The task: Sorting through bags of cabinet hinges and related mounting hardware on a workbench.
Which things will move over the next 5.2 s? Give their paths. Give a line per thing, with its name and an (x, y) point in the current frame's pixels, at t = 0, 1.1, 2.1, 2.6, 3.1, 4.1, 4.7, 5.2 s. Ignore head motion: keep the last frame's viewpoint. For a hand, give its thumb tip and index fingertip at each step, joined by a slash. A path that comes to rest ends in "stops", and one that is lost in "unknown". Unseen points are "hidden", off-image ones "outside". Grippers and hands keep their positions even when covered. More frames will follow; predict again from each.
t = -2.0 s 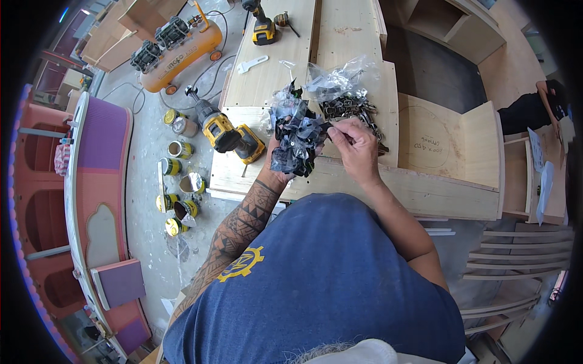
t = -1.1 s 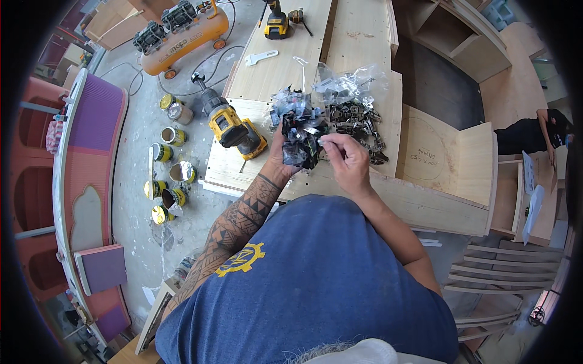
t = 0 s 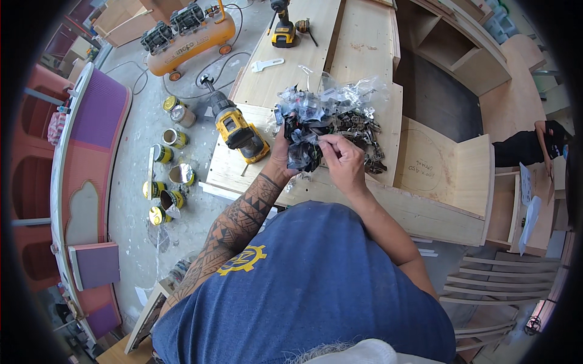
bunch of crumpled black and grey plastic wrappers: (304, 141) (302, 122) (301, 123) (301, 143) (302, 135) (347, 141) (345, 148) (354, 127)
large clear plastic bag with white label: (353, 94) (353, 94) (353, 94) (353, 94) (349, 94) (378, 110) (368, 114) (372, 103)
left hand: (290, 112)/(315, 116) (276, 101)/(310, 97) (283, 99)/(313, 99) (302, 143)/(305, 133) (306, 156)/(308, 137) (348, 148)/(352, 128) (346, 142)/(341, 129) (350, 130)/(354, 129)
right hand: (320, 144)/(320, 138) (356, 128)/(356, 121) (373, 136)/(374, 134) (318, 161)/(318, 149) (347, 109)/(357, 103) (371, 125)/(370, 125) (353, 142)/(354, 142) (367, 135)/(368, 131)

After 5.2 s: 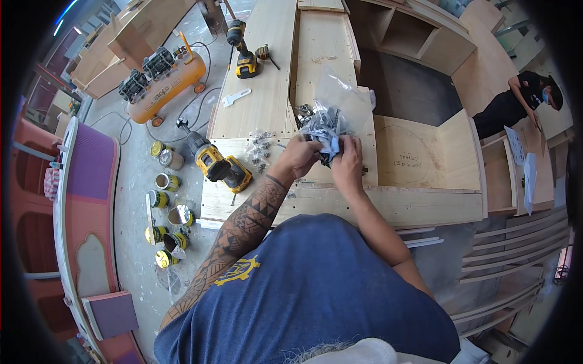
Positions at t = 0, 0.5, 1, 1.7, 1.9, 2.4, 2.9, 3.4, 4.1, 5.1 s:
bunch of crumpled black and grey plastic wrappers: (324, 138) (338, 142) (329, 123) (337, 149) (337, 160) (340, 168) (304, 145) (312, 163) (325, 193) (338, 204)
large clear plastic bag with white label: (333, 111) (343, 139) (337, 127) (338, 151) (335, 163) (338, 176) (301, 165) (287, 179) (312, 209) (335, 219)
left hand: (322, 142)/(325, 140) (334, 139)/(316, 140) (326, 113)/(332, 105) (294, 116)/(303, 129) (286, 150)/(304, 151) (338, 187)/(334, 173) (303, 161)/(295, 157) unknown
right hand: (337, 143)/(337, 139) (357, 131)/(358, 132) (374, 78)/(373, 78) (392, 130)/(396, 131) (386, 141)/(389, 141) (346, 185)/(354, 164) (319, 209)/(316, 198) (287, 231)/(282, 218) (370, 161)/(368, 161) (364, 183)/(367, 168)

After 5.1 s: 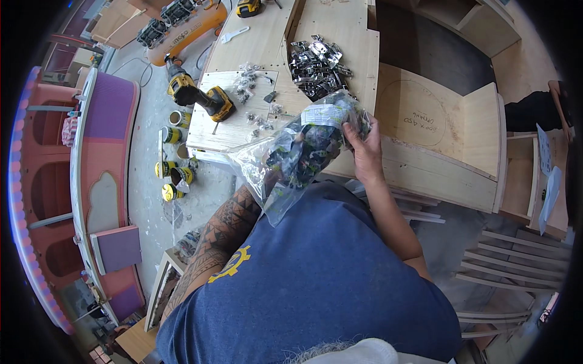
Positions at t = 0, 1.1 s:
bunch of crumpled black and grey plastic wrappers: (314, 141) (308, 131)
large clear plastic bag with white label: (299, 153) (290, 139)
right hand: (345, 122)/(357, 109) (351, 101)/(346, 99)

